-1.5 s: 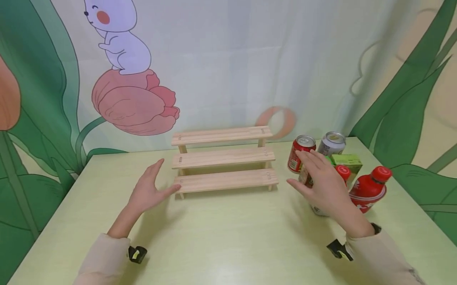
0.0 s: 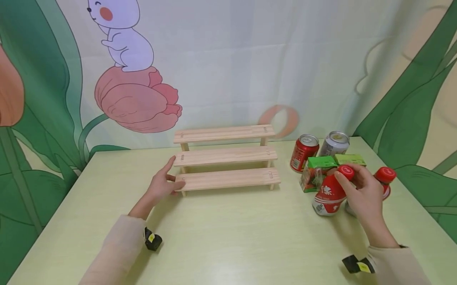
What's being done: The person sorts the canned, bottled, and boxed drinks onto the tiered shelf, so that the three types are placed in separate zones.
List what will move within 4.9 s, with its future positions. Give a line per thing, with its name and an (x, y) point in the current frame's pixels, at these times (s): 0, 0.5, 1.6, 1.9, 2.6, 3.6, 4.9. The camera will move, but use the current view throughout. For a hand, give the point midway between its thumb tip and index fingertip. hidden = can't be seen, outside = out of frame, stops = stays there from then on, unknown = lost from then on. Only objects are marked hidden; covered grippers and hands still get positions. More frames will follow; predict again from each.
red plastic drink bottle: (332, 192) (329, 192) (306, 179) (299, 173) (286, 164) (265, 153) (243, 138)
right hand: (333, 168) (330, 167) (308, 151) (301, 145) (288, 139) (266, 126) (241, 113)

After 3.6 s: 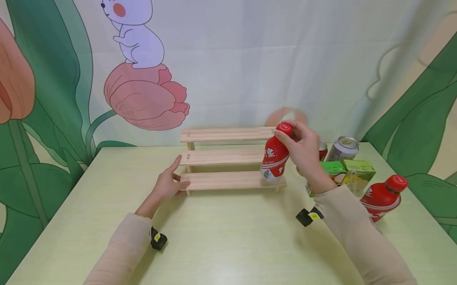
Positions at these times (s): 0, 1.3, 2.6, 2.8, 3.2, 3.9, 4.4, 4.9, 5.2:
red plastic drink bottle: (276, 154) (252, 139) (229, 119) (226, 117) (220, 113) (216, 111) stops
right hand: (275, 128) (249, 114) (225, 93) (222, 92) (217, 89) (212, 89) (214, 100) (223, 109) (227, 114)

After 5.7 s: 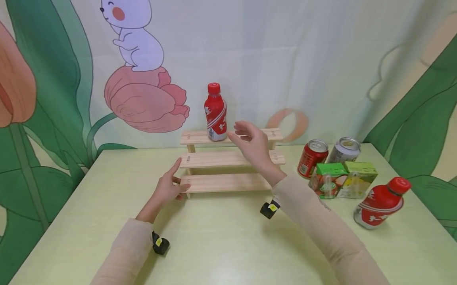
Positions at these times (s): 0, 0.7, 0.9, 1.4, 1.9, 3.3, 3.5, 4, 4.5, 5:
right hand: (231, 130) (241, 147) (245, 152) (252, 162) (262, 173) (307, 188) (317, 189) (340, 192) (364, 195) (383, 196)

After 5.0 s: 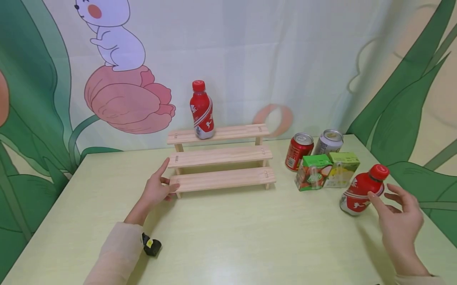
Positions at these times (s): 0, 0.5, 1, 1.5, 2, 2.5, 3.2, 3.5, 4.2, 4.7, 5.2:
red plastic drink bottle: (363, 191) (363, 191) (363, 190) (361, 190) (356, 189) (341, 187) (317, 176) (303, 168) (281, 154) (271, 142) (261, 130)
right hand: (365, 185) (361, 182) (355, 182) (353, 181) (349, 179) (334, 177) (311, 169) (300, 161) (278, 146) (269, 135) (258, 126)

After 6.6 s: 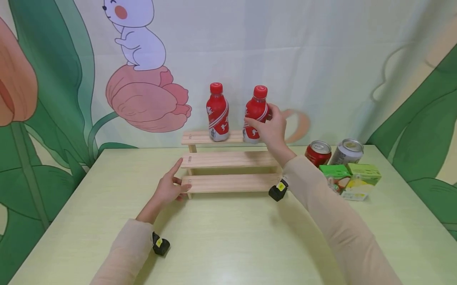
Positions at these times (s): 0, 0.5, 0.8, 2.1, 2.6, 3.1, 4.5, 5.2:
right hand: (253, 113) (249, 108) (249, 107) (256, 112) (260, 119) (261, 128) (274, 157) (289, 167)

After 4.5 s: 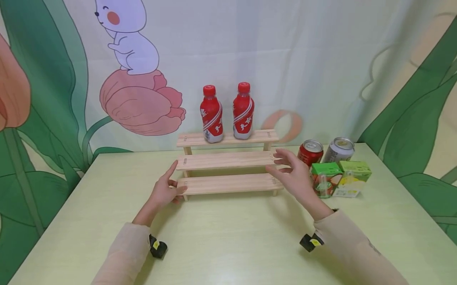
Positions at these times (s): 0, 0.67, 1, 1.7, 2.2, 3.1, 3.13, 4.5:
green and red juice box: (325, 179) (325, 179) (325, 179) (325, 179) (322, 180) (319, 183) (319, 183) (316, 185)
right hand: (267, 157) (283, 166) (293, 170) (317, 173) (325, 172) (322, 172) stops

